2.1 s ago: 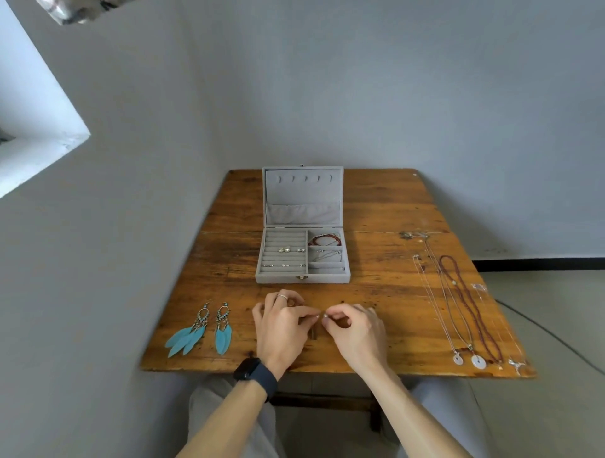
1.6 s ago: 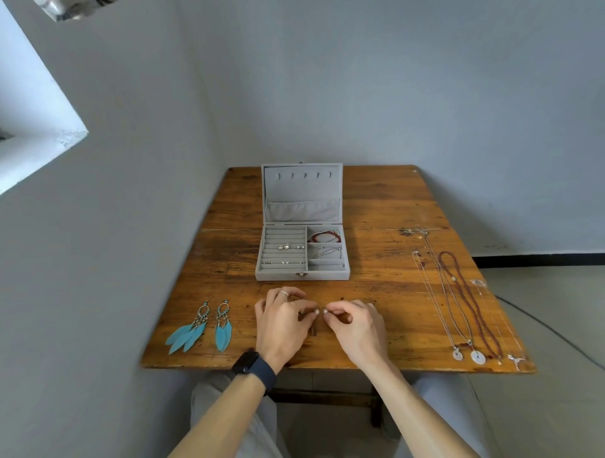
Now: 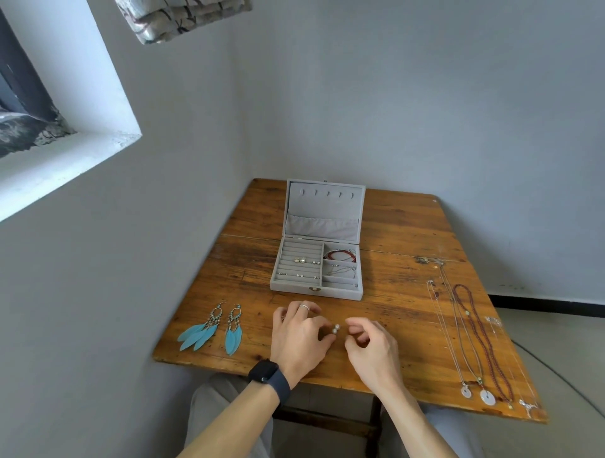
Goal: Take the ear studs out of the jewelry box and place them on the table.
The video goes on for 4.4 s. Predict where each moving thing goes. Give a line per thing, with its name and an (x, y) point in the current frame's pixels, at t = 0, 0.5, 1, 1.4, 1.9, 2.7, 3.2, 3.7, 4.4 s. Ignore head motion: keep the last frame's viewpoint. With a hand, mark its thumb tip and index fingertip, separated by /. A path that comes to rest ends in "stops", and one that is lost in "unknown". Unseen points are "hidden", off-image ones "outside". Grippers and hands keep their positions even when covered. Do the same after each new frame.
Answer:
ornate gold ear stud: (297, 260) (297, 260) (297, 260) (297, 260) (297, 260) (297, 260) (296, 257) (306, 274) hidden
ornate gold ear stud: (302, 260) (302, 260) (302, 260) (302, 260) (302, 260) (302, 260) (302, 257) (339, 281) (362, 330)
left hand: (334, 329)/(331, 319) (323, 319)/(320, 313) (328, 323)/(328, 318) (328, 323)/(329, 317) (326, 326)/(327, 315) (288, 255)/(290, 243) (296, 255)/(297, 250) (307, 273)/(306, 270) (356, 322)/(355, 318)
right hand: (347, 340)/(344, 323) (337, 329)/(336, 324) (335, 332)/(336, 321) (335, 333)/(336, 321) (336, 338)/(338, 324) (311, 260)/(308, 249) (301, 257)/(301, 252) (340, 283)/(338, 278) (364, 331)/(363, 324)

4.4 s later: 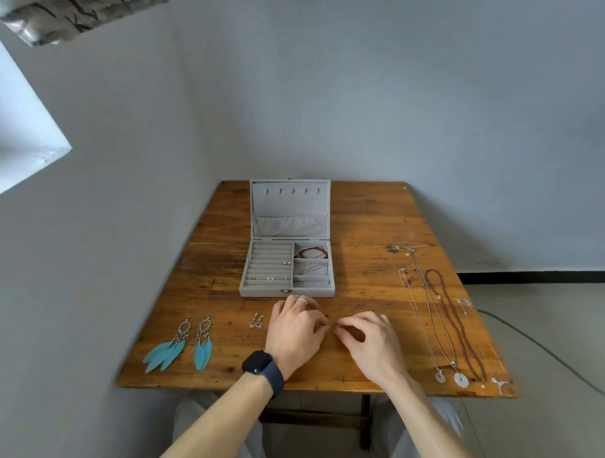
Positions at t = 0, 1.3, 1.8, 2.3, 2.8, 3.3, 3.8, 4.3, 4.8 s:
small round silver ear stud: (284, 263) (284, 263) (284, 263) (284, 263) (283, 261) (284, 262) (254, 290) (250, 343) (249, 344)
small round silver ear stud: (288, 263) (288, 263) (288, 263) (288, 263) (288, 261) (289, 263) (280, 287) (258, 343) (256, 347)
left hand: (328, 320)/(328, 316) (326, 321)/(328, 314) (319, 316)/(322, 307) (278, 262)/(279, 251) (282, 256)/(283, 255) (281, 255)/(283, 256) (251, 288)/(252, 287) (247, 337)/(250, 334) (245, 337)/(249, 332)
right hand: (338, 328)/(337, 321) (340, 331)/(341, 322) (340, 331)/(339, 316) (309, 273)/(306, 263) (287, 261)/(285, 256) (288, 260)/(286, 261) (279, 289)/(276, 288) (256, 345)/(257, 339) (254, 348)/(257, 338)

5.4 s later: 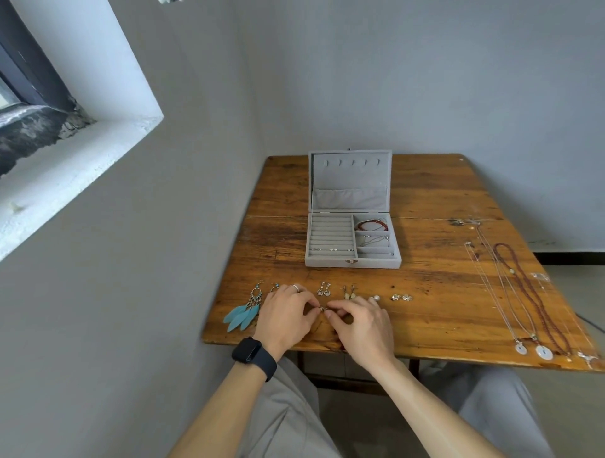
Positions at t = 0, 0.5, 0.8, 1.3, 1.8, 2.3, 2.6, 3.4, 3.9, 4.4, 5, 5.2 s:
tiny metal ear stud: hidden hidden hidden hidden hidden hidden hidden (328, 247) (346, 312) stops
tiny metal ear stud: hidden hidden hidden hidden hidden (318, 250) (327, 242) (390, 311) (357, 313) stops
left hand: (319, 303)/(320, 300) (317, 305)/(318, 303) (316, 305)/(318, 302) (311, 293)/(314, 288) (314, 248)/(308, 230) (313, 250)/(306, 230) (315, 249)/(311, 232) (326, 247)/(327, 247) (344, 309)/(345, 306) stops
right hand: (327, 311)/(328, 302) (328, 313)/(329, 306) (328, 313)/(330, 306) (334, 305)/(332, 295) (325, 244)/(323, 239) (315, 246)/(315, 246) (326, 239)/(325, 238) (395, 319)/(389, 314) (359, 320)/(357, 304) (355, 316)/(354, 304) (358, 319)/(360, 310) (358, 319)/(360, 309)

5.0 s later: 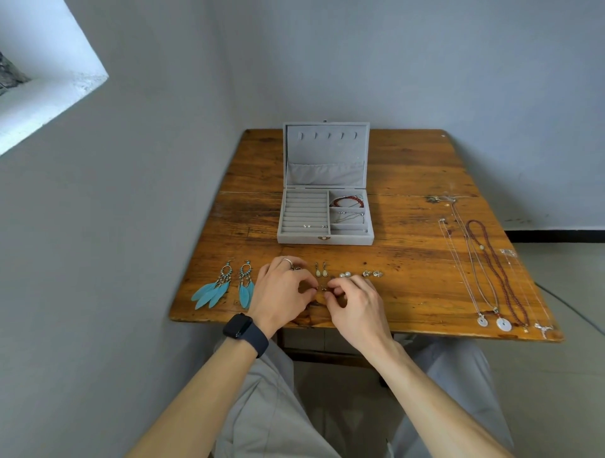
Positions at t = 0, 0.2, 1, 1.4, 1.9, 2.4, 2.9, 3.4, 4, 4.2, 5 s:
thin silver ear stud: hidden hidden hidden hidden hidden hidden hidden (304, 227) (345, 291) stops
thin silver ear stud: hidden hidden hidden hidden hidden (308, 226) (330, 227) (380, 299) (356, 290) (349, 289) (347, 287)
left hand: (315, 286)/(317, 281) (315, 286)/(317, 281) (316, 283)/(317, 281) (312, 278)/(313, 272) (305, 230)/(294, 206) (303, 232)/(294, 210) (302, 227)/(306, 216) (302, 220)/(303, 223) (342, 290)/(342, 288) (341, 288)/(341, 287) (340, 285)/(339, 282)
right hand: (328, 295)/(330, 286) (328, 295)/(330, 286) (326, 293)/(328, 288) (327, 295)/(328, 286) (319, 220)/(317, 212) (307, 223)/(305, 221) (332, 225)/(331, 226) (380, 304)/(382, 301) (361, 294)/(356, 289) (353, 292)/(350, 285) (353, 292)/(353, 289)

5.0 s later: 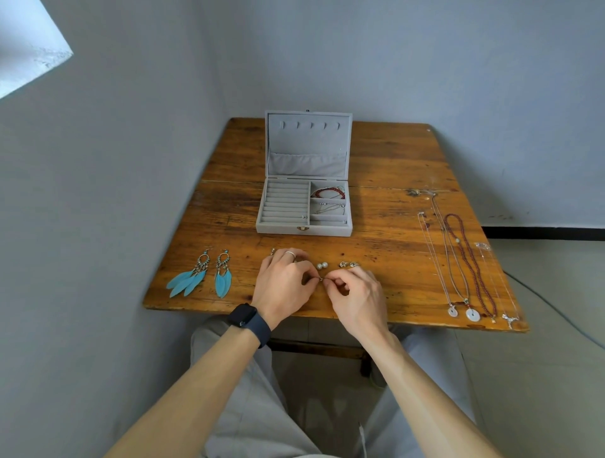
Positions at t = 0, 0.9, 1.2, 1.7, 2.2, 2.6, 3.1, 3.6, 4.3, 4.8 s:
tiny silver ear stud: hidden hidden hidden hidden hidden (304, 215) (304, 213) (376, 280) (367, 289) (357, 279)
tiny silver ear stud: hidden hidden hidden hidden hidden hidden hidden (306, 217) (313, 223) (344, 283)
left hand: (316, 275)/(315, 272) (317, 276)/(317, 271) (318, 275)/(317, 272) (306, 265)/(306, 255) (294, 216)/(292, 198) (292, 221)/(289, 199) (294, 221)/(289, 200) (303, 212)/(306, 214) (310, 221)/(309, 221) (344, 280)/(343, 282)
right hand: (329, 282)/(329, 279) (328, 283)/(329, 276) (329, 284)/(329, 277) (332, 284)/(330, 271) (317, 220)/(313, 212) (302, 212)/(301, 211) (302, 208)/(302, 210) (374, 283)/(375, 285) (370, 291)/(369, 291) (360, 281)/(358, 281)

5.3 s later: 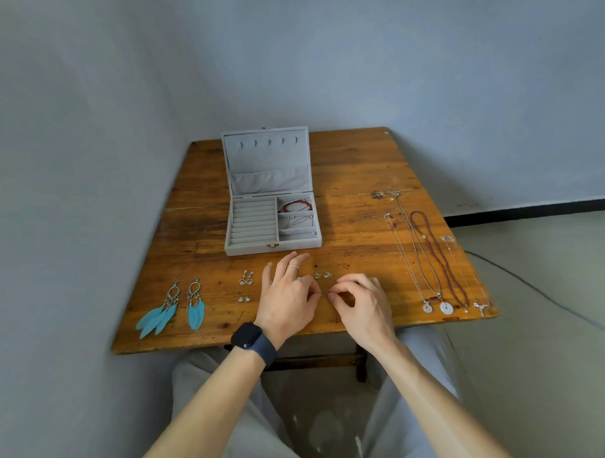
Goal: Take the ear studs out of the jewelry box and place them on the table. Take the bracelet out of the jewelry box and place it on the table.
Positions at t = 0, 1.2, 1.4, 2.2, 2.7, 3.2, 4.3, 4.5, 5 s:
pale cord bracelet with red beads and charm: hidden hidden (293, 202) (286, 197) (315, 182) (359, 197) (349, 201) (349, 194) (349, 194)
red bracelet: (297, 206) (297, 206) (297, 206) (297, 206) (297, 206) (311, 210) (310, 204) (333, 206) (358, 228)
left hand: (318, 288)/(317, 292) (274, 234)/(269, 212) (271, 219)/(262, 199) (266, 222)/(258, 203) (279, 218)/(268, 200) (306, 209)/(306, 214) (302, 194)/(304, 193) (324, 195)/(328, 197) (327, 220)/(324, 204)
right hand: (331, 295)/(332, 292) (333, 279)/(329, 268) (319, 243)/(314, 234) (285, 190)/(285, 193) (318, 165)/(315, 168) (363, 183)/(360, 186) (359, 186)/(358, 186) (348, 208)/(342, 193) (365, 218)/(362, 216)

